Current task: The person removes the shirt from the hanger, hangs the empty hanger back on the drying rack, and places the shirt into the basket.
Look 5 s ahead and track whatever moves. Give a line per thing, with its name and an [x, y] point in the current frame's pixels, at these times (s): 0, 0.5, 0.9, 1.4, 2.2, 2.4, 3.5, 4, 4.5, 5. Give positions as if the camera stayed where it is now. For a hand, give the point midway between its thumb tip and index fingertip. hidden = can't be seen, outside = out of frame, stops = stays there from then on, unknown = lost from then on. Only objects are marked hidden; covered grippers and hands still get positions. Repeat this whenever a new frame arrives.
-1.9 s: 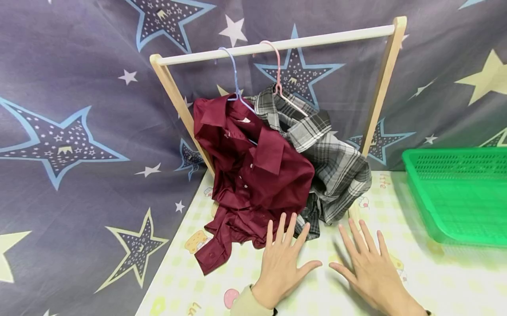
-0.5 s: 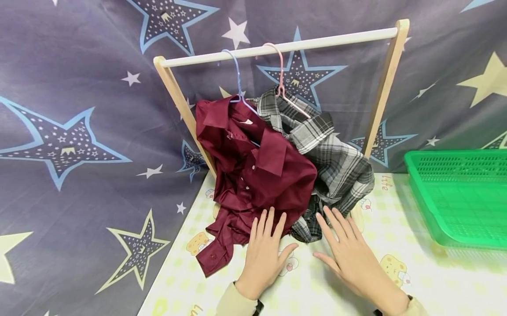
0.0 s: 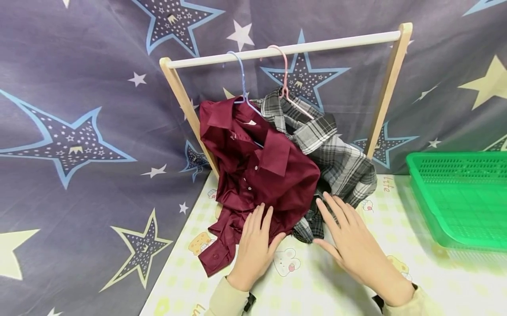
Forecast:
maroon shirt: [257, 182] [257, 182] [257, 182] [257, 182] [257, 182] [257, 182] [247, 179] [247, 179] [247, 178] [249, 173]
left hand: [271, 219] [255, 203] [245, 188] [229, 172] [206, 161] [206, 160] [203, 156] stops
right hand: [309, 218] [302, 201] [297, 186] [293, 178] [280, 166] [277, 165] [270, 154] [269, 152] [269, 146] [281, 143]

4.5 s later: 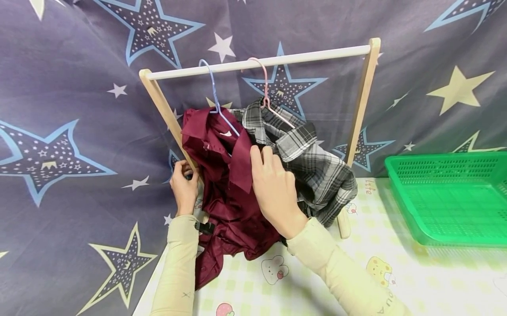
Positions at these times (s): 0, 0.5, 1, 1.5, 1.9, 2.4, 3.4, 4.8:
maroon shirt: [231, 186] [232, 182] [235, 190] [240, 198] [245, 201] [253, 205] [263, 219] [268, 224]
blue wire hanger: [220, 119] [222, 112] [228, 124] [232, 141] [241, 150] [255, 163] [274, 191] [282, 200]
left hand: [188, 165] [188, 166] [189, 166] [187, 170] [187, 169] [187, 168] [190, 165] [230, 188]
right hand: [252, 154] [263, 151] [273, 166] [281, 182] [289, 188] [303, 197] [321, 220] [330, 225]

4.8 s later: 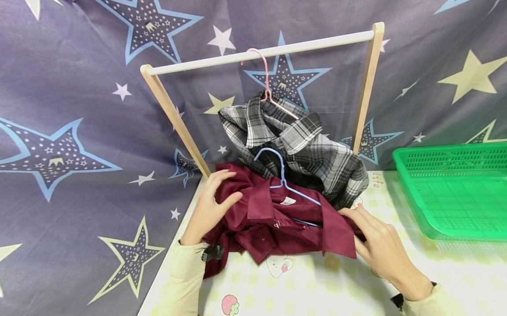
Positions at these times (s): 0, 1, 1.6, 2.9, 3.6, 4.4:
blue wire hanger: [283, 195] [280, 201] [272, 193] [263, 196] [259, 196] [250, 198]
left hand: [233, 183] [260, 192] [272, 186] [263, 191] [258, 188] [243, 183]
right hand: [334, 220] [329, 221] [326, 219] [321, 216] [329, 219] [331, 222]

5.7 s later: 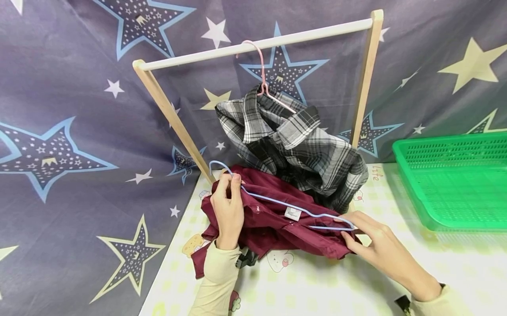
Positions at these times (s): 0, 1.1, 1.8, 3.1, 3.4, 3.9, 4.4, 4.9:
blue wire hanger: [244, 197] [257, 202] [262, 204] [285, 201] [289, 201] [297, 202] [304, 199] [309, 194]
left hand: [233, 179] [248, 181] [256, 191] [244, 196] [240, 196] [235, 197] [231, 199] [230, 201]
right hand: [332, 228] [308, 219] [316, 218] [346, 217] [353, 217] [364, 217] [372, 216] [375, 214]

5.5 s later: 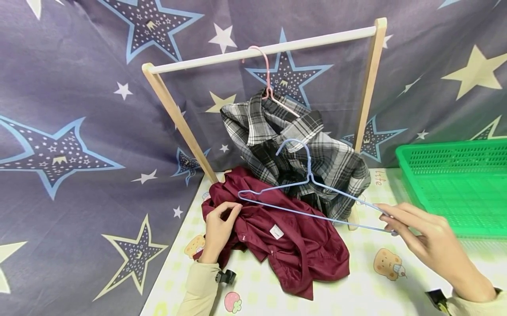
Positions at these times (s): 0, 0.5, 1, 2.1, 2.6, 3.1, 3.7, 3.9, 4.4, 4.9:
blue wire hanger: [310, 192] [308, 192] [306, 191] [296, 186] [288, 161] [268, 135] [252, 113] [250, 109] [237, 107] [240, 116]
left hand: [234, 204] [214, 185] [193, 162] [190, 149] stops
right hand: [376, 215] [372, 215] [371, 215] [359, 210] [344, 192] [324, 166] [300, 145] [293, 140] [276, 136] [273, 145]

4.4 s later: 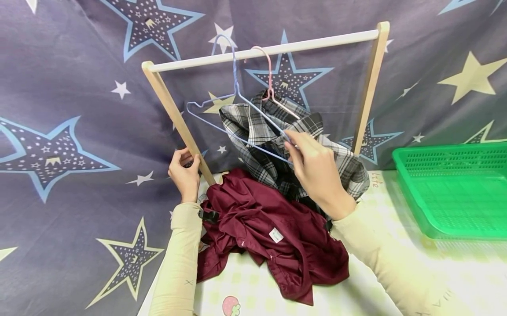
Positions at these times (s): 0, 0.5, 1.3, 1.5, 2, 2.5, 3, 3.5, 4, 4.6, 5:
maroon shirt: [273, 234] [273, 234] [273, 234] [273, 234] [273, 234] [273, 234] [273, 234] [267, 242] [267, 248] [272, 257] [280, 258]
blue wire hanger: [237, 108] [239, 117] stops
right hand: [278, 138] [275, 147] [256, 171] [248, 181] [233, 201] [228, 205] [225, 219] [228, 231] [231, 238] [239, 244] [246, 244]

